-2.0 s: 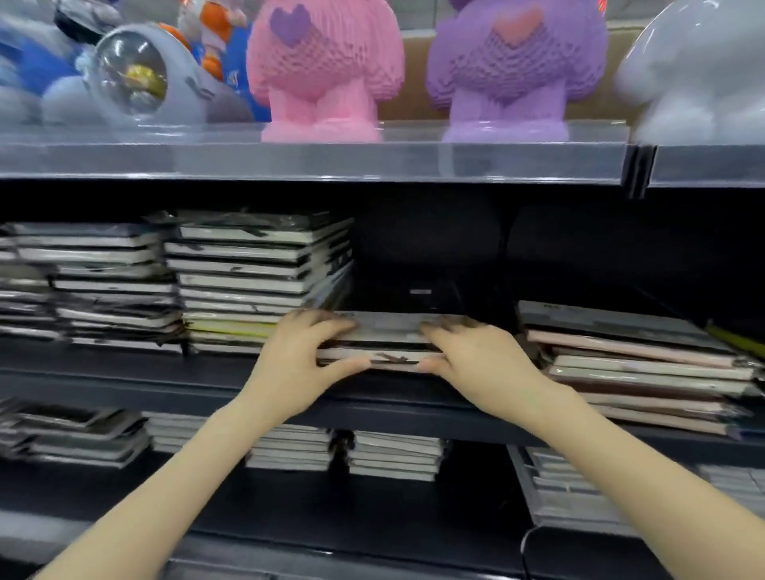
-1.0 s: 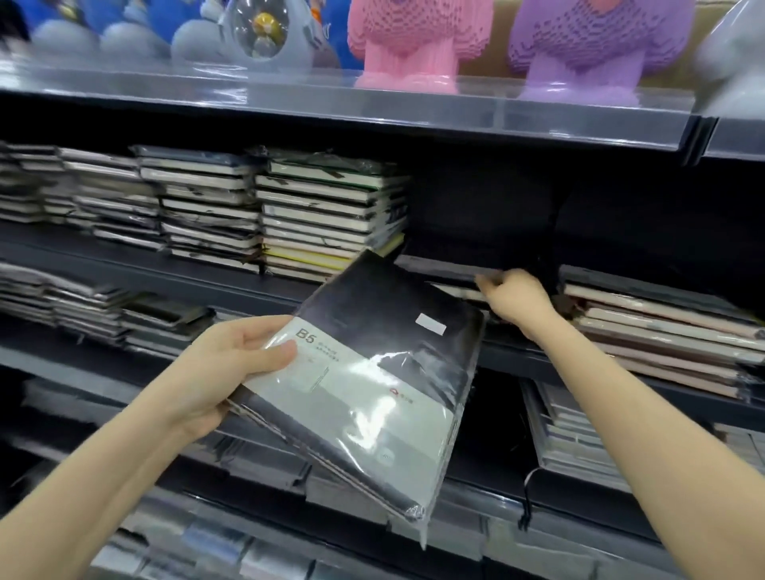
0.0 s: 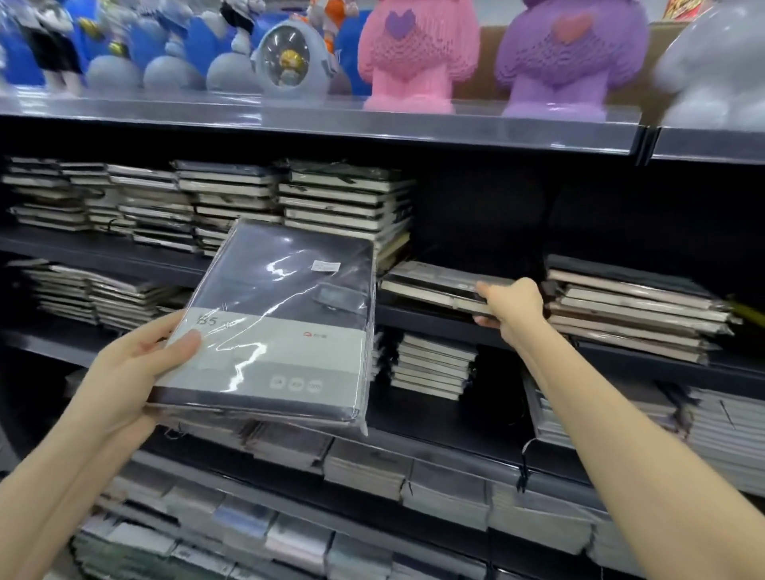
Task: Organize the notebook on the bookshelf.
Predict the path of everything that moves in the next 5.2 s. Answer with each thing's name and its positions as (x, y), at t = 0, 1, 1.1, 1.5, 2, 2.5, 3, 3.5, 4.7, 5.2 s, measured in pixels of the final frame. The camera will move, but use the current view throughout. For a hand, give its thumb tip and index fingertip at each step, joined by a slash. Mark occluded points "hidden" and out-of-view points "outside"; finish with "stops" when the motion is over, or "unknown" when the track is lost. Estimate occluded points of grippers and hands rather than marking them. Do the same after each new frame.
black B5 notebook in plastic wrap: (281, 325) (457, 308) (484, 297) (526, 288) (609, 257) (642, 249) (646, 248) (658, 252) (650, 257) (650, 257)
black B5 notebook in plastic wrap: (442, 282) (653, 270) (668, 258) (681, 263) (663, 271) (647, 278) stops
black B5 notebook in plastic wrap: (430, 298) (430, 298) (430, 298) (430, 298) (430, 298) (430, 298) (430, 298) (430, 298) (430, 298) (440, 273)
left hand: (205, 338)/(217, 317) (386, 306)/(397, 288) (419, 298)/(430, 283) (471, 283)/(479, 272) (523, 252)/(529, 249) (601, 216)/(566, 230) (622, 235)/(573, 245) (623, 259)/(579, 213) (591, 244)/(551, 217) (429, 281)/(419, 275)
right hand: (475, 282)/(490, 290) (732, 267)/(758, 254) (739, 257)/outside (694, 263)/(678, 266) (745, 278)/(722, 247) (713, 260)/(705, 243) (693, 268)/(700, 244) (717, 274)/(711, 247) (746, 264)/(757, 248) (462, 276)/(479, 265)

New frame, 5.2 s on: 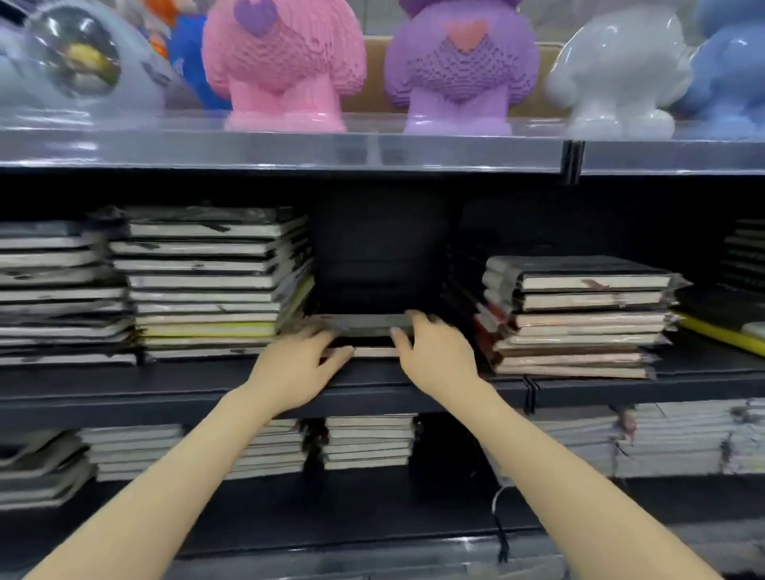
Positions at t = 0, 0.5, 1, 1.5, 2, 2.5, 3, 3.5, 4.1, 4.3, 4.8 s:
black B5 notebook in plastic wrap: (365, 328) (358, 365) (371, 397) (477, 388) (577, 283) (571, 257) (569, 261) (541, 260) (572, 254) stops
left hand: (356, 345)/(339, 332) (329, 406)/(334, 377) (312, 382)/(323, 353) (404, 430)/(398, 404) (586, 292)/(523, 261) (566, 256)/(528, 237) (580, 257)/(554, 230) (553, 269)/(518, 237) (455, 299)/(438, 275) (299, 304)/(281, 291) (155, 243)/(120, 228)
right hand: (392, 327)/(407, 308) (410, 355)/(410, 358) (448, 394)/(430, 381) (662, 411)/(630, 376) (733, 275)/(733, 268) (668, 219)/(647, 243) (689, 240)/(644, 236) (665, 255)/(640, 241) (644, 299)/(659, 282) (443, 315)/(445, 298) (247, 223)/(293, 197)

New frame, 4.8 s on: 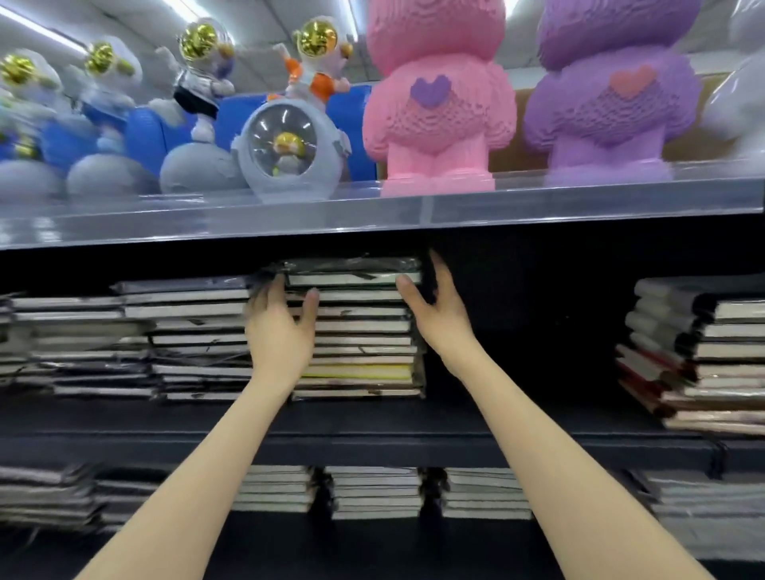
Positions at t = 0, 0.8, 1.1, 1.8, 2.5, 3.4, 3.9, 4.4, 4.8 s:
gray-green notebook in loose plastic wrap: (351, 264) (374, 278) (370, 280) (473, 416) (599, 485) (497, 405) stops
bright green notebook: (351, 279) (379, 299) (367, 300) (479, 544) (414, 452) (319, 435) (623, 464) outside outside
left hand: (313, 292)/(280, 279) (254, 254)/(282, 267) (275, 245)/(305, 267) (396, 452)/(425, 443) (407, 508)/(395, 476) (238, 516)/(238, 466) outside/(596, 508) outside outside
right hand: (398, 272)/(429, 244) (438, 275)/(439, 265) (411, 267)/(419, 272) (598, 516)/(581, 430) (749, 548)/(721, 470) (562, 397)/(583, 388) outside outside outside

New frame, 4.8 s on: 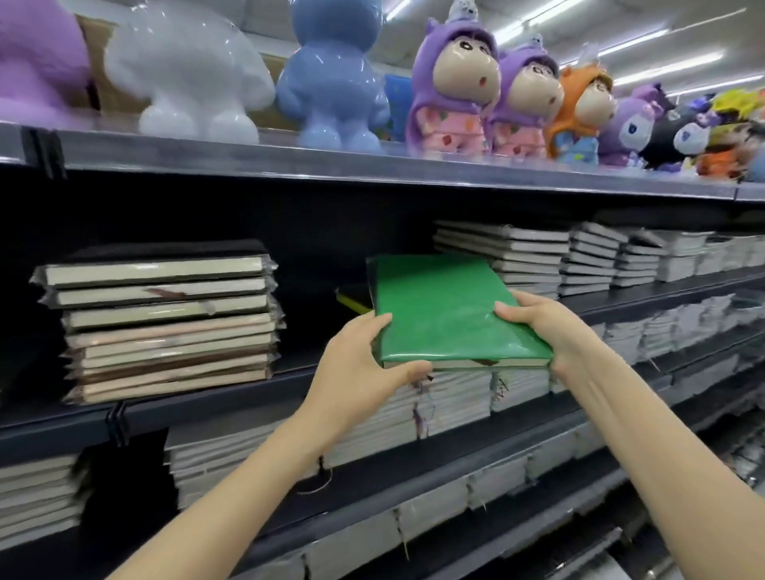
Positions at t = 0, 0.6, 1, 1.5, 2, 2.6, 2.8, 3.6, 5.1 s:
bright green notebook: (452, 311) (430, 296) (428, 292) (415, 296) stops
left hand: (434, 363)/(393, 301) (444, 315)/(401, 288) (441, 318)/(403, 290) (424, 325)/(383, 293) outside outside outside outside outside
right hand: (492, 314)/(480, 301) (474, 313)/(462, 296) (474, 309)/(462, 291) (465, 309)/(456, 292) (132, 428)/(123, 412) outside outside outside outside

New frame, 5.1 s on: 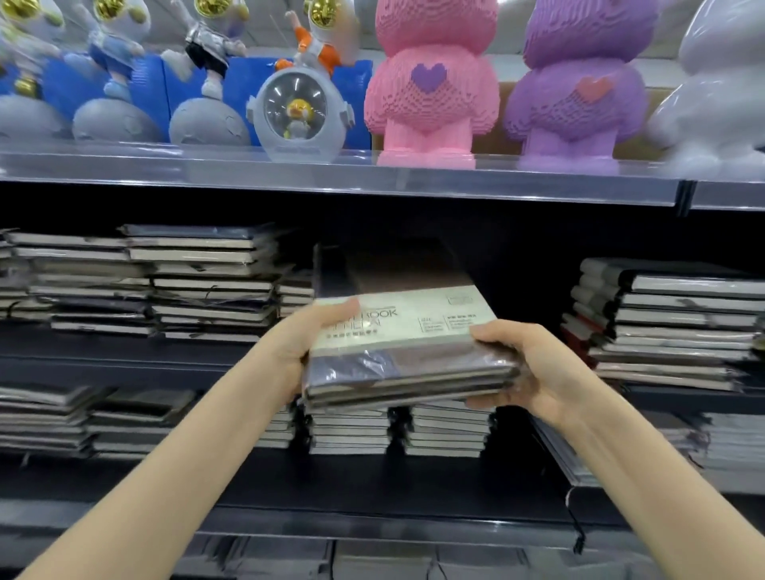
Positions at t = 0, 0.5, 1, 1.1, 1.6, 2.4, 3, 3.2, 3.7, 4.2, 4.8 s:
dark brown wrapped notebooks with pale label bands: (400, 321) (453, 337) (466, 262) (471, 271) (468, 270) (430, 269) (404, 269) (405, 270) (399, 351) (430, 377) (453, 355)
gray B5 notebook with metal clasp: (412, 397) hidden hidden hidden hidden (558, 283) (556, 277) (603, 285) (752, 321) outside (718, 349)
left hand: (365, 312)/(366, 321) (455, 407)/(398, 346) (453, 278)/(422, 230) (453, 274)/(423, 230) (445, 273)/(421, 232) (413, 261)/(392, 230) (395, 266)/(369, 223) (401, 273)/(375, 234) (401, 325)/(386, 318) (439, 347)/(420, 346) (451, 309)/(391, 280)
right hand: (466, 336)/(453, 345) (555, 393)/(532, 352) (522, 312)/(523, 268) (518, 314)/(516, 286) (568, 256)/(536, 245) (570, 239)/(541, 250) (583, 255)/(573, 242) (674, 251)/(664, 248) outside outside outside

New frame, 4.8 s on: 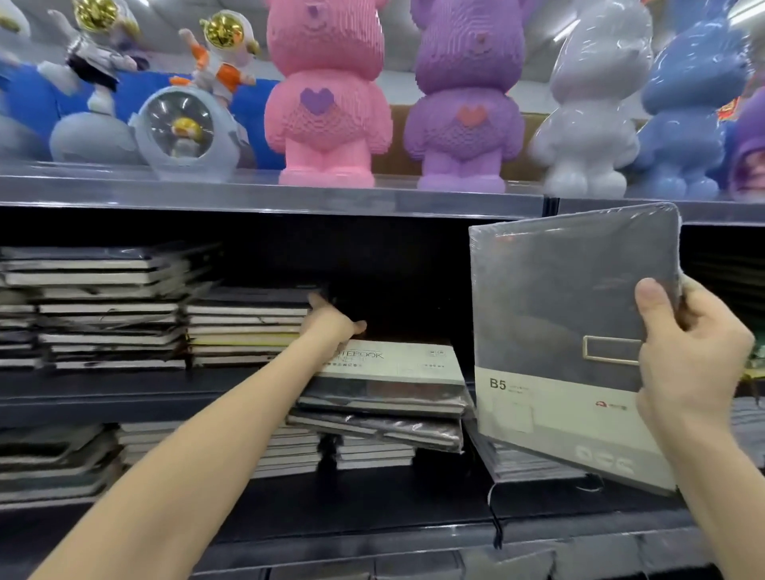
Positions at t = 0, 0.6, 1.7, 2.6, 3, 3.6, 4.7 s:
bright green notebook: (728, 333) (728, 333) (728, 333) (728, 333) (728, 333) (728, 333) outside
dark brown wrapped notebooks with pale label bands: (385, 365) (385, 370) (401, 347) (506, 344) stops
gray B5 notebook with metal clasp: (574, 347) (547, 345) (572, 386) outside outside (707, 330) (729, 382)
black notebook with yellow edges: (708, 358) (708, 358) (708, 358) (708, 358) (708, 358) (708, 358) (745, 359)
left hand: (367, 320)/(310, 295) (384, 346)/(369, 332) (442, 367)/(412, 348) (741, 385)/(706, 350) (760, 332)/(752, 321) (654, 311)/(663, 309) (705, 344)/(687, 321)
right hand: (654, 268)/(632, 280) (609, 278)/(597, 301) (635, 324)/(624, 341) outside outside outside (732, 369)/(706, 354)

